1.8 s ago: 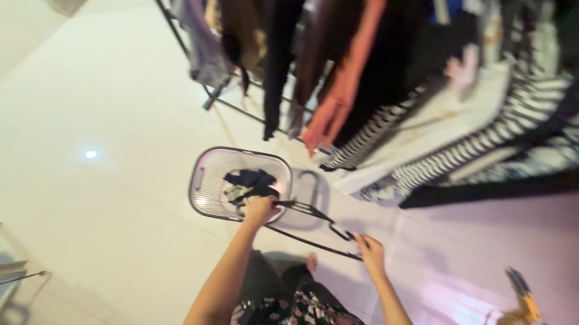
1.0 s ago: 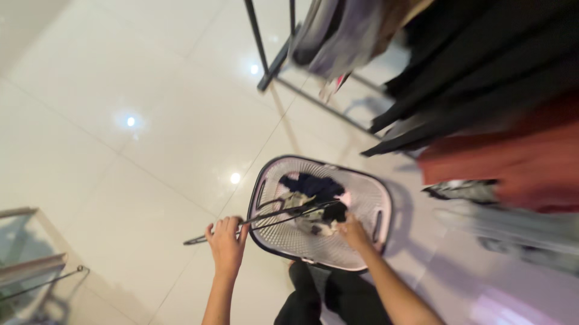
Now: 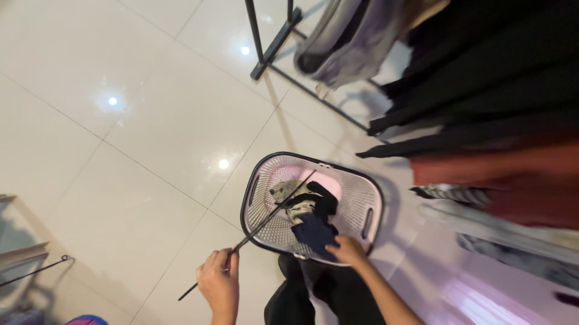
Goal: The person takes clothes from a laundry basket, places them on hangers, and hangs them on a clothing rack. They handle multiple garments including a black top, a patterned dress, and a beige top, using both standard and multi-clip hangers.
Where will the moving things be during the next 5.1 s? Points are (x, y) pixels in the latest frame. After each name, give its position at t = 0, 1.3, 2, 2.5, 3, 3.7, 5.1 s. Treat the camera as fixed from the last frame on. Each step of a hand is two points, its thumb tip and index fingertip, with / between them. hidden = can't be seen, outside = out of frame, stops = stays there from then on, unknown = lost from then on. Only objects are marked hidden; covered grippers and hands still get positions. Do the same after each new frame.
thin black hanger: (262, 224) (198, 236) outside (339, 294) (318, 269) (415, 280) outside
navy blue top: (316, 235) (385, 314) (398, 321) outside outside outside outside
left hand: (235, 254)/(231, 258) outside outside outside (376, 314)/(356, 296) outside outside
right hand: (327, 247)/(335, 238) (500, 277)/(488, 266) (521, 243)/(464, 197) outside unknown

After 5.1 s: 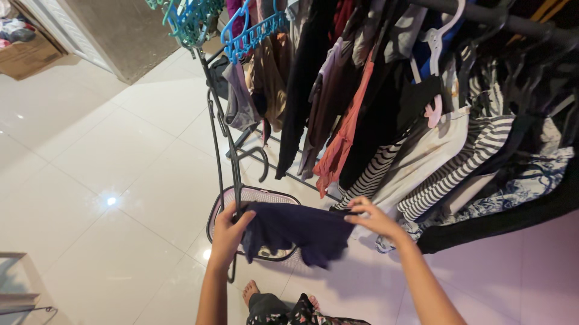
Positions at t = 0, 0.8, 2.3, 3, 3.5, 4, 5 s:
thin black hanger: (233, 172) (280, 178) (309, 203) (326, 181) (362, 195) (350, 205) (316, 177)
navy blue top: (297, 230) (332, 262) (353, 249) (381, 232) (371, 230) (358, 237) (300, 211)
left hand: (254, 215)/(254, 205) (295, 214)/(307, 210) (303, 202)/(300, 196) (324, 219)/(324, 212) (295, 202)/(300, 194) (270, 195)/(280, 189) (253, 186)/(245, 182)
right hand: (345, 220)/(344, 215) (351, 223)/(353, 221) (371, 244)/(370, 234) (390, 201)/(395, 191) (422, 217)/(428, 204) (422, 231)/(428, 220) (424, 196)/(423, 187)

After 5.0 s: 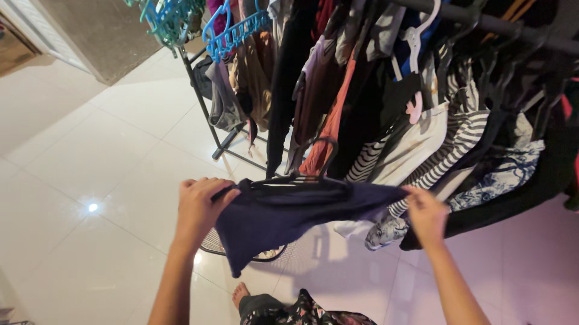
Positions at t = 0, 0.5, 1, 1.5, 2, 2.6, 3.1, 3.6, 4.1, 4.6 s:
thin black hanger: (303, 181) (291, 175) (256, 160) (178, 106) (203, 23) (214, 14) hidden hidden hidden hidden
navy blue top: (289, 215) (282, 216) (231, 208) (149, 146) (149, 83) (182, 67) (184, 73) (189, 81) stops
blue multi-clip hanger: (235, 32) (235, 32) (235, 32) (235, 32) (242, 22) (232, 36) (223, 54) stops
bunch of black socks and small garments: (268, 240) (268, 240) (268, 240) (268, 240) (268, 240) (268, 240) (268, 240) (268, 240) (268, 240) (269, 254)
left hand: (238, 193)/(230, 188) (225, 187)/(216, 185) (168, 145)/(159, 139) (163, 162)/(142, 138) (129, 56)/(127, 48) (163, 49)/(162, 42) (169, 98)/(155, 79) (235, 245)/(238, 237) (255, 276)/(252, 274) (247, 269)/(248, 265)
right hand: (410, 196)/(409, 188) (359, 192)/(354, 181) (288, 188)/(279, 182) (151, 119)/(156, 109) (207, 64)/(208, 48) (231, 79)/(226, 58) (244, 154)/(254, 138) (283, 268)/(284, 258) (278, 282)/(283, 262) (275, 278)/(278, 270)

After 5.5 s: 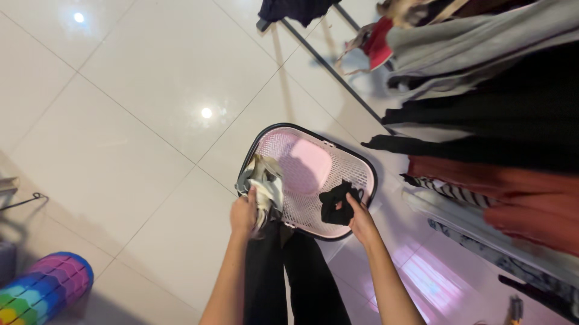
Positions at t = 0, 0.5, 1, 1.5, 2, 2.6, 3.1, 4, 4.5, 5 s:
cream patterned top: (262, 188) (297, 171) (237, 163) (328, 211) (369, 262) (393, 254) outside outside outside outside
bunch of black socks and small garments: (338, 204) (340, 210) (356, 200) (295, 194) stops
left hand: (255, 189)/(251, 200) (292, 186)/(280, 188) (267, 147)/(253, 164) (310, 166)/(318, 142) (347, 293)/(367, 256) (346, 159)/(350, 153) outside outside outside outside
right hand: (348, 195)/(341, 196) (356, 197)/(344, 194) (351, 200)/(351, 197) (306, 211)/(321, 170) (363, 164)/(331, 153) (378, 235)/(376, 213) (546, 316)/outside outside outside outside

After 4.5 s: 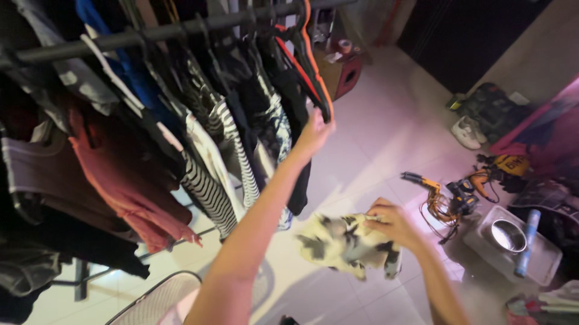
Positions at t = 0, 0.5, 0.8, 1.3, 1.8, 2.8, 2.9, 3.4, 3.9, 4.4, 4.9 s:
cream patterned top: (348, 242) (356, 253) (335, 251) (347, 264) (300, 239) (224, 294) (202, 302) outside outside (125, 315) outside
thick black hanger: (306, 81) (301, 71) (302, 79) (304, 76) (198, 209) outside outside outside outside (76, 298) outside
left hand: (333, 127)/(322, 112) (328, 104)/(319, 101) (327, 104)/(317, 102) (326, 108)/(318, 109) (156, 273)/(154, 277) outside outside outside outside outside outside
right hand: (365, 225)/(369, 219) (371, 227)/(372, 224) (361, 237)/(360, 220) (350, 236)/(344, 226) (311, 221)/(304, 217) (198, 264)/(196, 258) (182, 269)/(183, 265) outside/(99, 315) outside/(67, 319) (169, 267)/(164, 257) (131, 279)/(128, 270)

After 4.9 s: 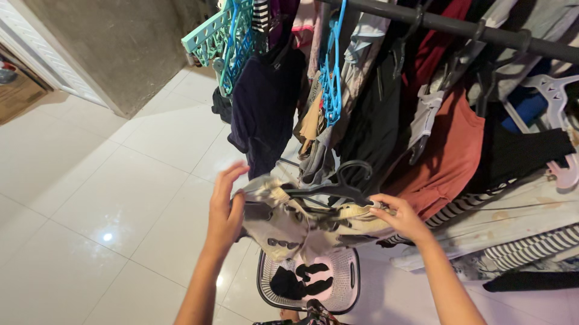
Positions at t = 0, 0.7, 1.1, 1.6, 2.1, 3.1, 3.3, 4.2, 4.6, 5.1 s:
cream patterned top: (294, 224) (232, 234) (279, 134) (289, 110) (299, 133) stops
thick black hanger: (330, 191) (274, 169) (286, 42) (298, 38) hidden hidden hidden hidden hidden hidden
bunch of black socks and small garments: (298, 282) (298, 282) (298, 282) (298, 282) (298, 282) (311, 295) (311, 294) (316, 287) (312, 278) (321, 261)
left hand: (244, 196)/(249, 175) (225, 213)/(232, 184) (252, 129)/(259, 95) (276, 96)/(274, 65) (275, 180)/(255, 164) (301, 303)/(297, 303) (314, 305)/(305, 305) (305, 287)/(305, 282) (324, 283)/(317, 275) (299, 247)/(300, 240)
right hand: (370, 212)/(368, 203) (320, 178)/(320, 156) (325, 191)/(323, 170) (334, 217)/(332, 199) (340, 260)/(335, 247) (339, 313)/(333, 305) (331, 311)/(329, 294) (332, 303)/(328, 285) (326, 294)/(326, 271) (335, 259)/(340, 256)

